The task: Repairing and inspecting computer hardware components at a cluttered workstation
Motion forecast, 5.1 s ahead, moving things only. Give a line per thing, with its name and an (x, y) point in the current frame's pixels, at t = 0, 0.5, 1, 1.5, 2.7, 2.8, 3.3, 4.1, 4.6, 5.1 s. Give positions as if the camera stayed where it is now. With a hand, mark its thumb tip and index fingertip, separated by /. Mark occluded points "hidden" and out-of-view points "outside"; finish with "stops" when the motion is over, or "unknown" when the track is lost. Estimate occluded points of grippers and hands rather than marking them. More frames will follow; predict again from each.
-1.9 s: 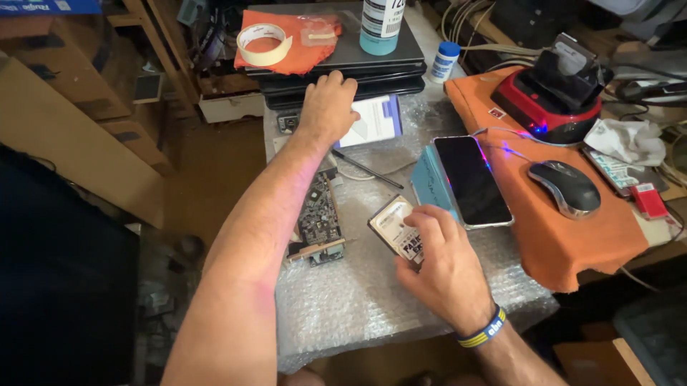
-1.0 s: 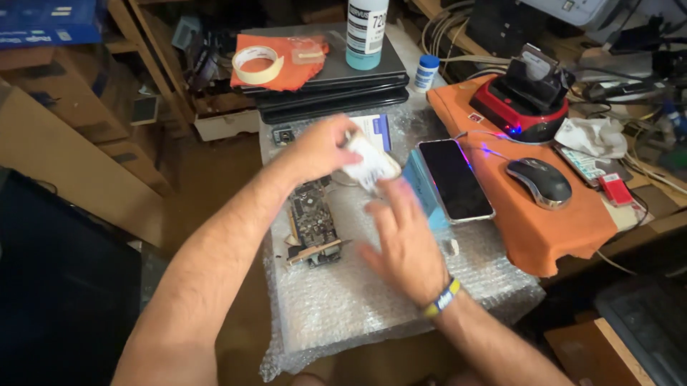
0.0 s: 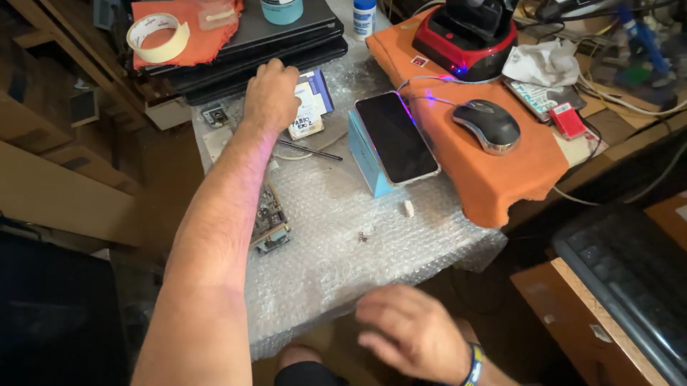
small white plastic piece: (408, 208) (404, 204) (424, 228) hidden hidden hidden hidden hidden hidden hidden
left hand: (296, 101)/(293, 82) (334, 160)/(331, 131) (351, 281)/(347, 257) (348, 282)/(341, 252) (332, 273)/(324, 249) (341, 281)/(335, 257) (349, 283)/(340, 254) (351, 286)/(343, 255) (354, 287)/(345, 257) (349, 284)/(341, 257)
right hand: (360, 341)/(359, 314) (405, 216)/(410, 206) (424, 234)/(422, 221) outside (647, 55)/(639, 66) (678, 60)/(663, 58) (630, 84)/(617, 89) (659, 74)/(619, 70) outside/(634, 47) outside

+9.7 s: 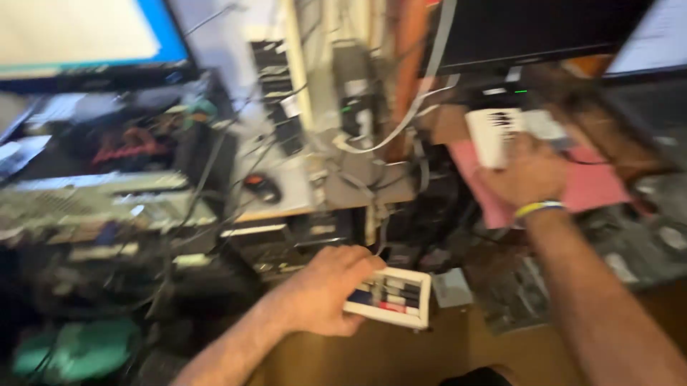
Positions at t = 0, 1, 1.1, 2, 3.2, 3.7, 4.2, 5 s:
white box tray of USB sticks: (389, 297) (333, 299) (336, 290) (376, 289) (526, 199) (521, 165) (511, 159) (497, 135)
white La Fachia box sleeve: (497, 136) (545, 155) (502, 213) (458, 295) (609, 223) (593, 182) (582, 180) (536, 157)
small black USB stick: hidden (491, 128) (491, 128) (491, 128) (498, 135) (495, 112) hidden hidden
left hand: (359, 317)/(385, 267) (310, 330)/(320, 275) (314, 320)/(326, 267) (350, 317)/(369, 262) (490, 141)/(493, 130) (493, 121)/(486, 117) (514, 122)/(527, 107) (451, 190)/(457, 168)
right hand: (478, 170)/(520, 138) (576, 217)/(597, 160) (548, 272)/(552, 209) (501, 350)/(494, 284) (570, 275)/(592, 197) (552, 229)/(577, 173) (534, 218)/(561, 169) (482, 173)/(527, 160)

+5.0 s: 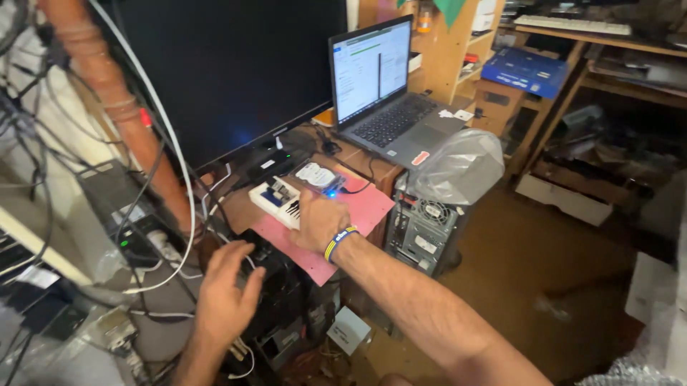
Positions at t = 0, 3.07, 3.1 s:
right hand: (285, 232)/(312, 203) outside outside

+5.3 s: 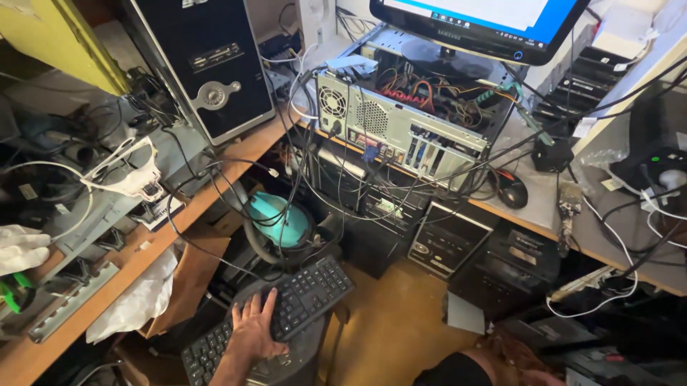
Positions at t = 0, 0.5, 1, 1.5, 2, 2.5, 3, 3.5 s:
black keyboard: (270, 320) (271, 319) (299, 370) (309, 385) (309, 312) (326, 327) (323, 327) (393, 329)
left hand: (285, 353)/(271, 287) (294, 347)/(278, 283) outside/(301, 335) outside/(313, 352) (308, 356)/(322, 278) (317, 377)/(338, 287) (322, 385)/(327, 297) (258, 360)/(242, 342)

